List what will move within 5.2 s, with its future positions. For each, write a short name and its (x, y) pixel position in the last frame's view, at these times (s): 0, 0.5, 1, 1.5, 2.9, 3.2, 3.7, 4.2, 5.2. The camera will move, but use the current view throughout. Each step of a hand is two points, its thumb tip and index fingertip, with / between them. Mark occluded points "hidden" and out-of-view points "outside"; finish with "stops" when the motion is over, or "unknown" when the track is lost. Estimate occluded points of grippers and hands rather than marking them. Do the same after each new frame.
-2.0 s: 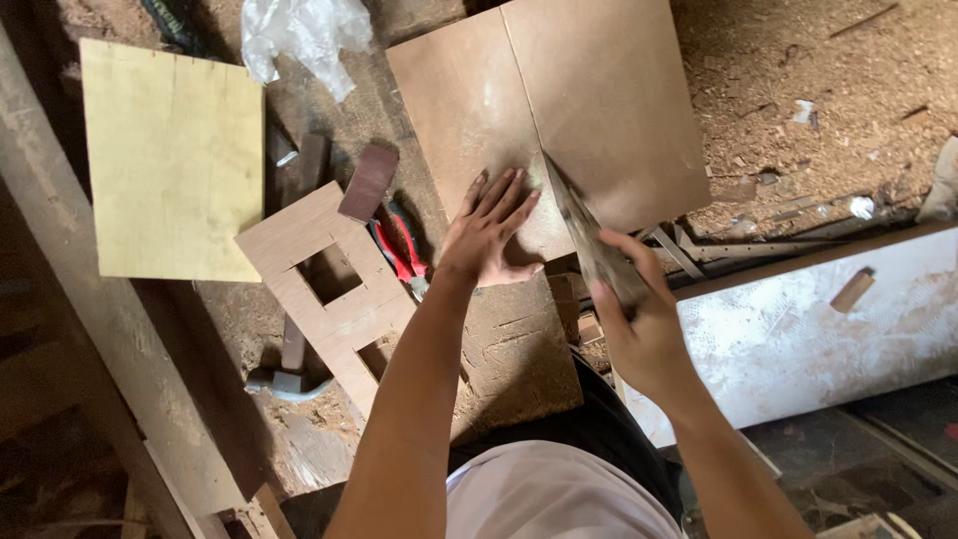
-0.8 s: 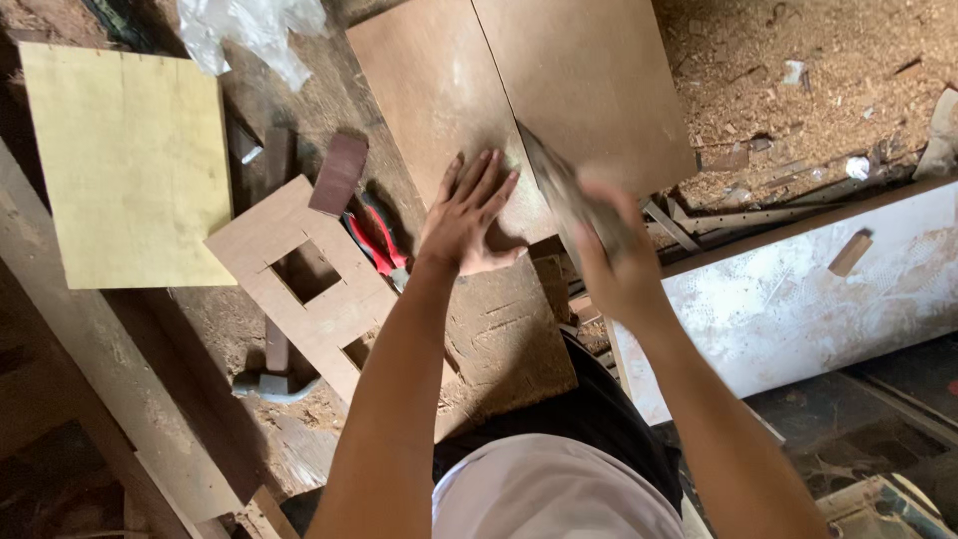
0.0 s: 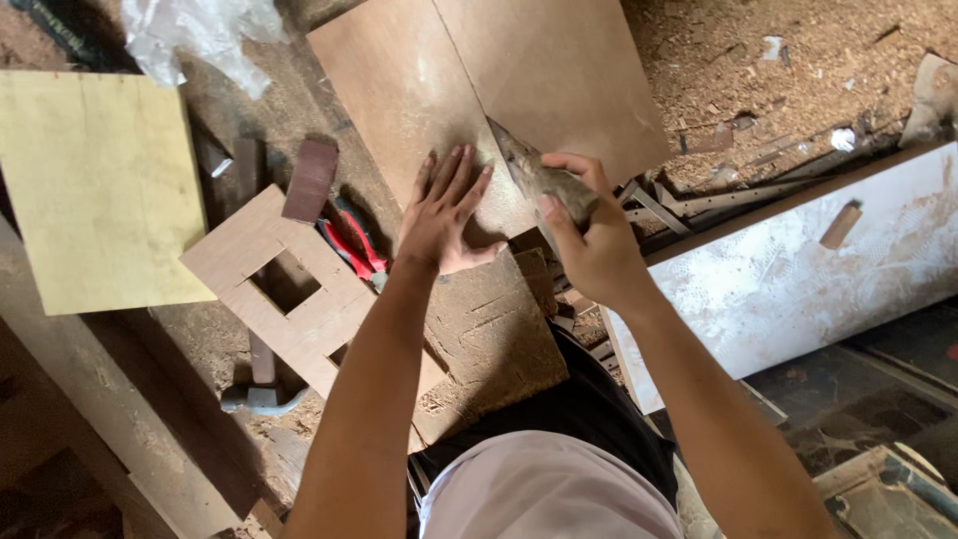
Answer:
hand saw with wooden handle: (534, 174) (559, 223) (568, 227) (561, 232) (577, 290) (523, 190) (570, 265) (561, 269) (529, 182)
right hand: (547, 208)/(548, 171) (593, 279)/(615, 237) (623, 271)/(656, 265) (590, 292)/(598, 260) (609, 369)/(609, 341) (548, 257)/(545, 237) (594, 338)/(593, 313) (576, 337)/(576, 304) (543, 230)/(539, 211)

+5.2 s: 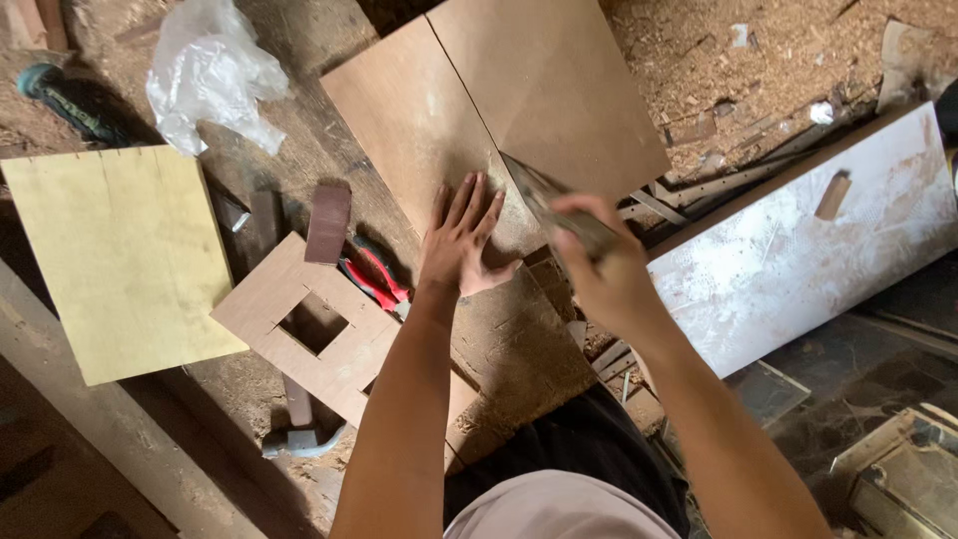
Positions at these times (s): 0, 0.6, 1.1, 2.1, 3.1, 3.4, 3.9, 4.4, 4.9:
hand saw with wooden handle: (543, 201) (577, 266) (592, 302) (551, 226) (541, 278) (538, 276) (557, 262) (549, 260) (547, 261)
left hand: (516, 267)/(499, 186) (520, 264)/(503, 184) (518, 264)/(502, 183) (519, 268)/(503, 185) (524, 288)/(490, 224) (523, 285)/(482, 224) (534, 277)/(486, 223) (542, 288)/(486, 224) (527, 286)/(486, 222)
right hand: (562, 244)/(556, 227) (591, 306)/(587, 281) (606, 358)/(601, 328) (556, 273)/(559, 237) (542, 317)/(548, 275) (539, 324)/(552, 278) (566, 324)/(566, 264) (560, 317)/(567, 263) (553, 320)/(563, 264)

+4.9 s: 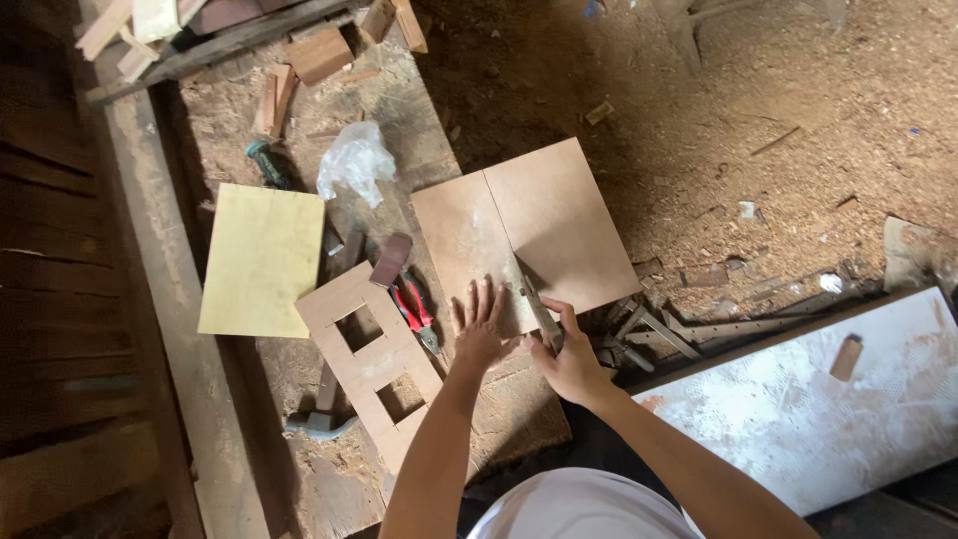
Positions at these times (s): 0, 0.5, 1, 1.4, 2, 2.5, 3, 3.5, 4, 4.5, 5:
hand saw with wooden handle: (534, 299) (537, 301) (535, 293) (533, 273) (529, 245) (522, 238) (533, 269) (574, 328) (551, 287) (540, 262) (540, 271)
left hand: (526, 343)/(503, 286) (508, 305)/(480, 266) (516, 284)/(482, 249) (509, 283)/(478, 244) (504, 258)/(482, 224) (502, 261)/(479, 224) stops
right hand: (532, 344)/(545, 304) (537, 344)/(547, 303) (537, 339)/(544, 299) (525, 307)/(535, 269) (539, 269)/(537, 253) (529, 263)/(532, 245) (542, 297)/(540, 276) (598, 376)/(602, 345) (568, 328)/(567, 302) (554, 297)/(557, 276) (548, 301)/(553, 275)

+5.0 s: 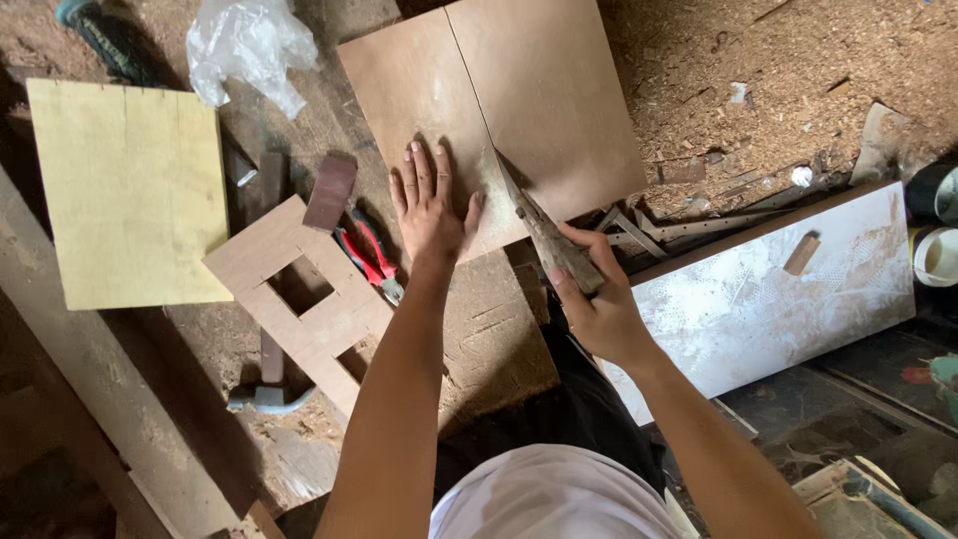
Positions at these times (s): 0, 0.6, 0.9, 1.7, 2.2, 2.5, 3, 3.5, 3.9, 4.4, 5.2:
hand saw with wooden handle: (540, 228) (542, 246) (511, 190) (527, 209) (526, 193) (565, 288) (514, 182) (524, 202) (560, 286) (515, 173) (544, 237)
left hand: (481, 196)/(439, 146) (480, 196)/(460, 150) (481, 198)/(456, 148) (484, 198)/(461, 149) stops
right hand: (552, 271)/(557, 233) (559, 306)/(562, 255) (511, 210)/(514, 184) (537, 251)/(539, 225) (540, 228)/(542, 205) (584, 339)/(582, 298) (514, 216)/(520, 192) (527, 236)/(529, 211) (570, 342)/(577, 298) (518, 207)/(520, 177) (556, 278)/(559, 247)

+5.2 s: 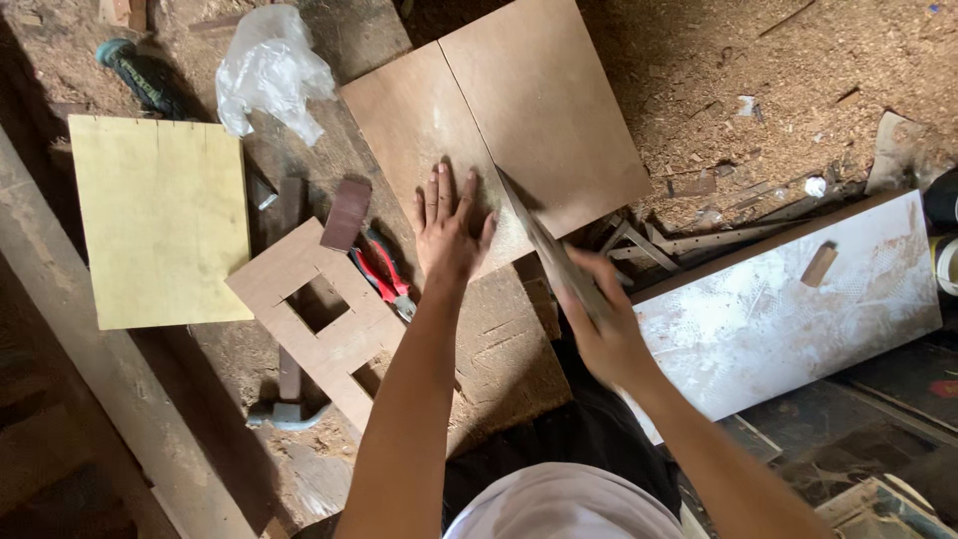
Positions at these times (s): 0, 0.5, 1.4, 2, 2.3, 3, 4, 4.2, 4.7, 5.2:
hand saw with wooden handle: (551, 255) (526, 201) (551, 253) (537, 219) (584, 329) (582, 322) (563, 338) (577, 325) (582, 290) (569, 275)
right hand: (564, 294)/(567, 264) (533, 235)/(535, 215) (563, 288)/(562, 261) (550, 262)/(555, 237) (602, 389)/(607, 351) (601, 376)/(602, 339) (575, 408)/(588, 371) (592, 383)/(599, 348) (615, 354)/(620, 315) (593, 328)/(585, 299)

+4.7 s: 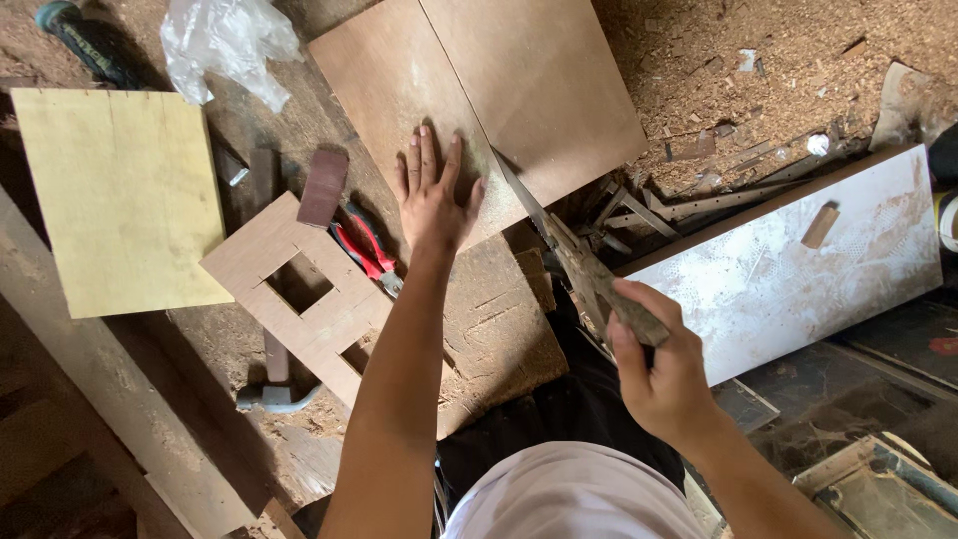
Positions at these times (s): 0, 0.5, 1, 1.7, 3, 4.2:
hand saw with wooden handle: (575, 260) (560, 245) (512, 172) (511, 158) (530, 184) (570, 265)
right hand: (611, 327)/(616, 286) (587, 301)/(578, 270) (514, 201)/(508, 183) (518, 190)/(510, 175) (551, 230)/(536, 205) (591, 325)/(581, 299)

